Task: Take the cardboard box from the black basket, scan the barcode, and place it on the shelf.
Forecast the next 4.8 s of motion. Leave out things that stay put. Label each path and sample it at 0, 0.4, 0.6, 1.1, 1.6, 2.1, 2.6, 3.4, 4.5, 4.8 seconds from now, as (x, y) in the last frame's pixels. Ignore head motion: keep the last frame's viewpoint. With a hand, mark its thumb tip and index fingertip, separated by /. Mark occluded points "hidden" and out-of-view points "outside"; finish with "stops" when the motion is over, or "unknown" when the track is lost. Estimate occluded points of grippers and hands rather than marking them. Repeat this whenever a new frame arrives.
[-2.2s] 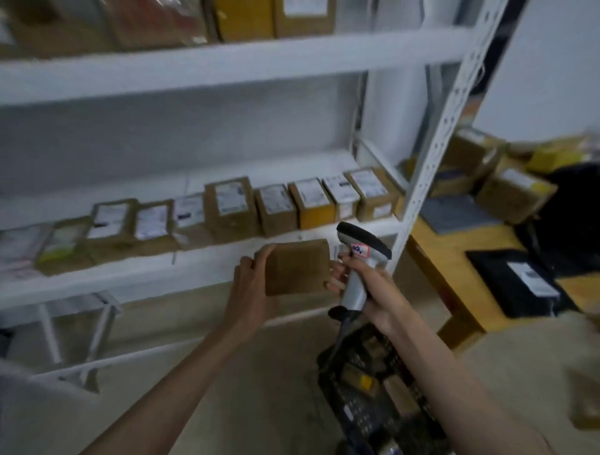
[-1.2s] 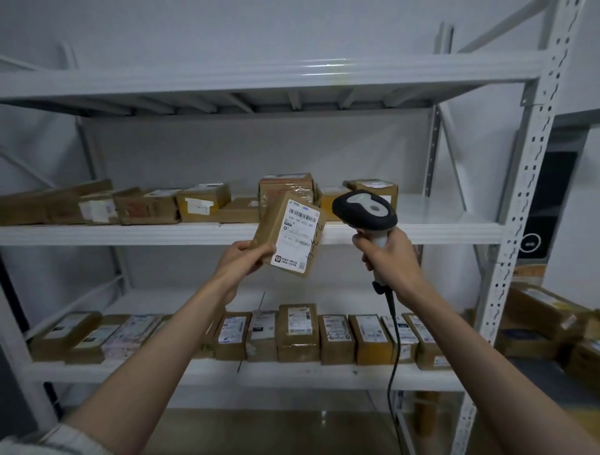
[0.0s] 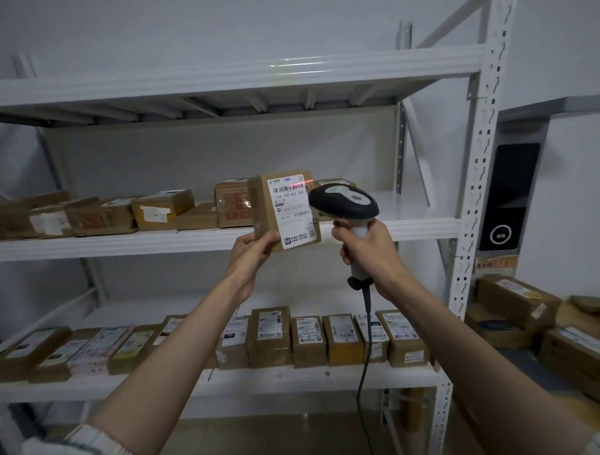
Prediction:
gray and black barcode scanner: (350, 214) (411, 195) (438, 184) (425, 183) (402, 188) (416, 246) (475, 441) outside outside outside
cardboard box with tilted white end sticker: (286, 210) (364, 178) (390, 172) (386, 198) (372, 197) stops
left hand: (279, 235)/(281, 233) (350, 185)/(335, 193) (374, 172)/(365, 185) (391, 187)/(383, 201) (369, 202)/(364, 209) (366, 260)/(366, 265) (411, 438)/(409, 445) outside outside outside
right hand: (335, 229)/(335, 227) (393, 199)/(398, 192) (419, 189)/(422, 182) (411, 188)/(413, 186) (386, 194)/(388, 192) (397, 250)/(398, 247) (451, 437)/(455, 435) outside outside outside

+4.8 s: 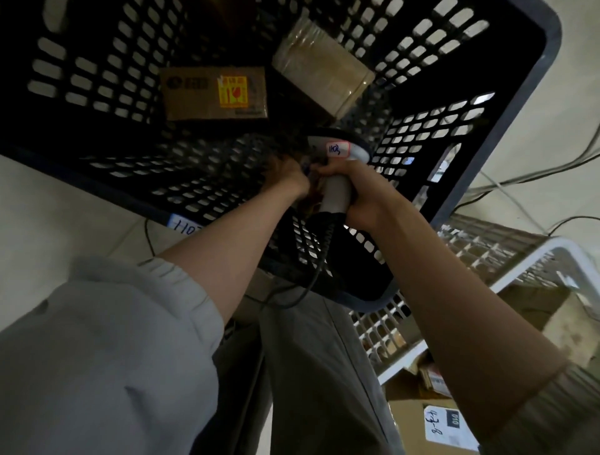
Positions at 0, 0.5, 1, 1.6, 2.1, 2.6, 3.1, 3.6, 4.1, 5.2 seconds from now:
gray and black barcode scanner: (337, 161) (385, 127) hidden hidden hidden hidden hidden hidden hidden hidden
left hand: (314, 172)/(290, 162) (272, 147)/(202, 104) unknown
right hand: (316, 175)/(308, 168) (334, 152)/(331, 135) unknown

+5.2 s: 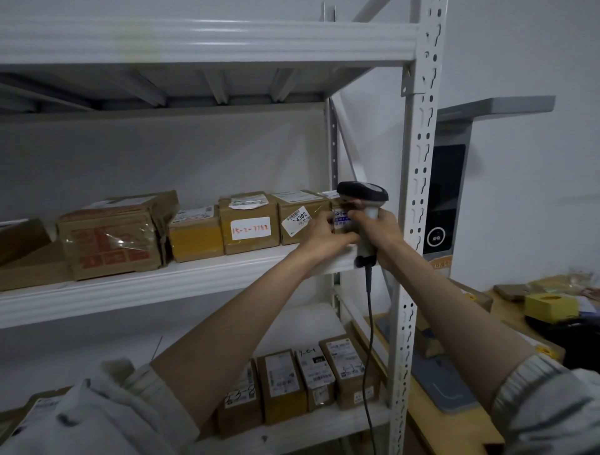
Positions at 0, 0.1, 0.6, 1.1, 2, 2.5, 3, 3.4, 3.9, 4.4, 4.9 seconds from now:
gray and black barcode scanner: (365, 205) (366, 203) (379, 275) outside outside outside outside outside outside outside outside
left hand: (359, 238)/(345, 221) (351, 239)/(336, 221) (334, 313)/(337, 309) outside outside outside outside outside outside outside outside
right hand: (352, 212)/(352, 214) (352, 212)/(352, 213) (358, 287)/(359, 278) outside outside outside outside outside outside outside outside

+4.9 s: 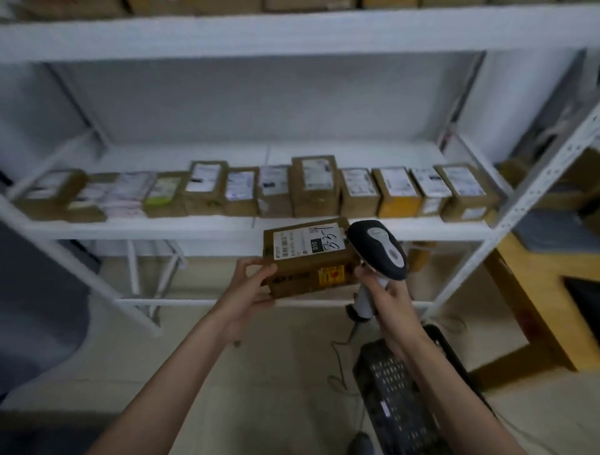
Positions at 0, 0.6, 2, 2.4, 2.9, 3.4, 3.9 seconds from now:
gray and black barcode scanner: (375, 257) (230, 125) outside outside outside outside outside
cardboard box with yellow and red sticker: (309, 256) (130, 162) outside outside hidden outside outside
left hand: (277, 266)/(269, 263) (102, 187)/(84, 167) outside unknown
right hand: (356, 270)/(358, 256) (227, 164)/(224, 136) outside outside outside outside outside

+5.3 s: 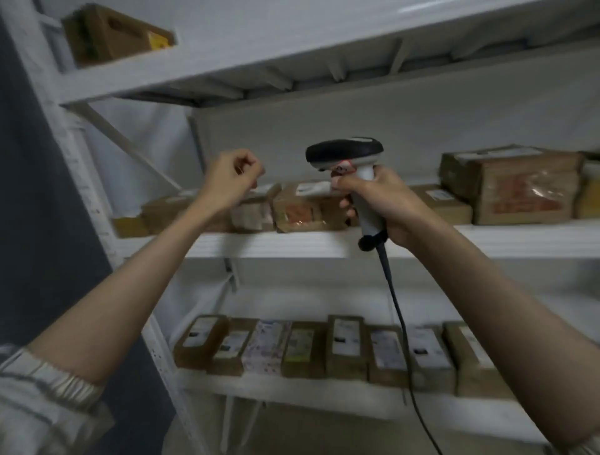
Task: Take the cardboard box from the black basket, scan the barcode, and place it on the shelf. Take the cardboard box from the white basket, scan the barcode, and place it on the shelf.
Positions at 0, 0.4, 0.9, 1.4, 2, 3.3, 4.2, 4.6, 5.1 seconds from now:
gray and black barcode scanner: (351, 165) (565, 314) hidden hidden hidden hidden hidden outside (552, 438)
flat cardboard box labeled 4-3-8: hidden hidden hidden hidden hidden hidden hidden outside (410, 413)
left hand: (257, 168)/(260, 175) (485, 320)/(482, 326) unknown
right hand: (335, 184)/(334, 183) (534, 337)/(537, 331) unknown

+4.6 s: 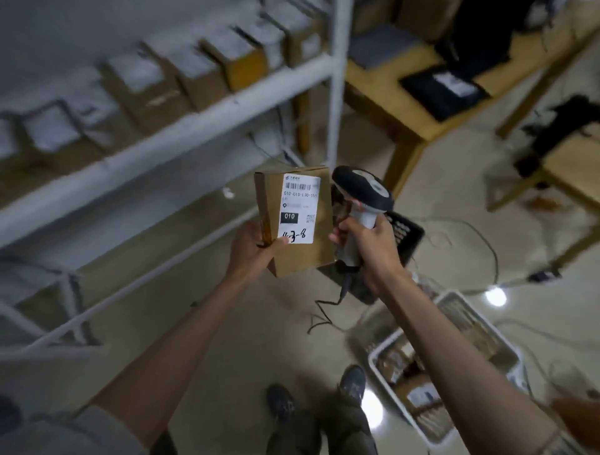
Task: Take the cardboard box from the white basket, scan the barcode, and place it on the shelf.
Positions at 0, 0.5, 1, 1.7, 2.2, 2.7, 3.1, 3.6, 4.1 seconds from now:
gray and black barcode scanner: (362, 200) outside hidden hidden hidden hidden hidden hidden hidden
flat cardboard box labeled 4-3-8: (296, 220) outside hidden hidden hidden hidden hidden hidden hidden
left hand: (287, 243)/(280, 237) outside outside unknown
right hand: (342, 226)/(343, 216) outside unknown

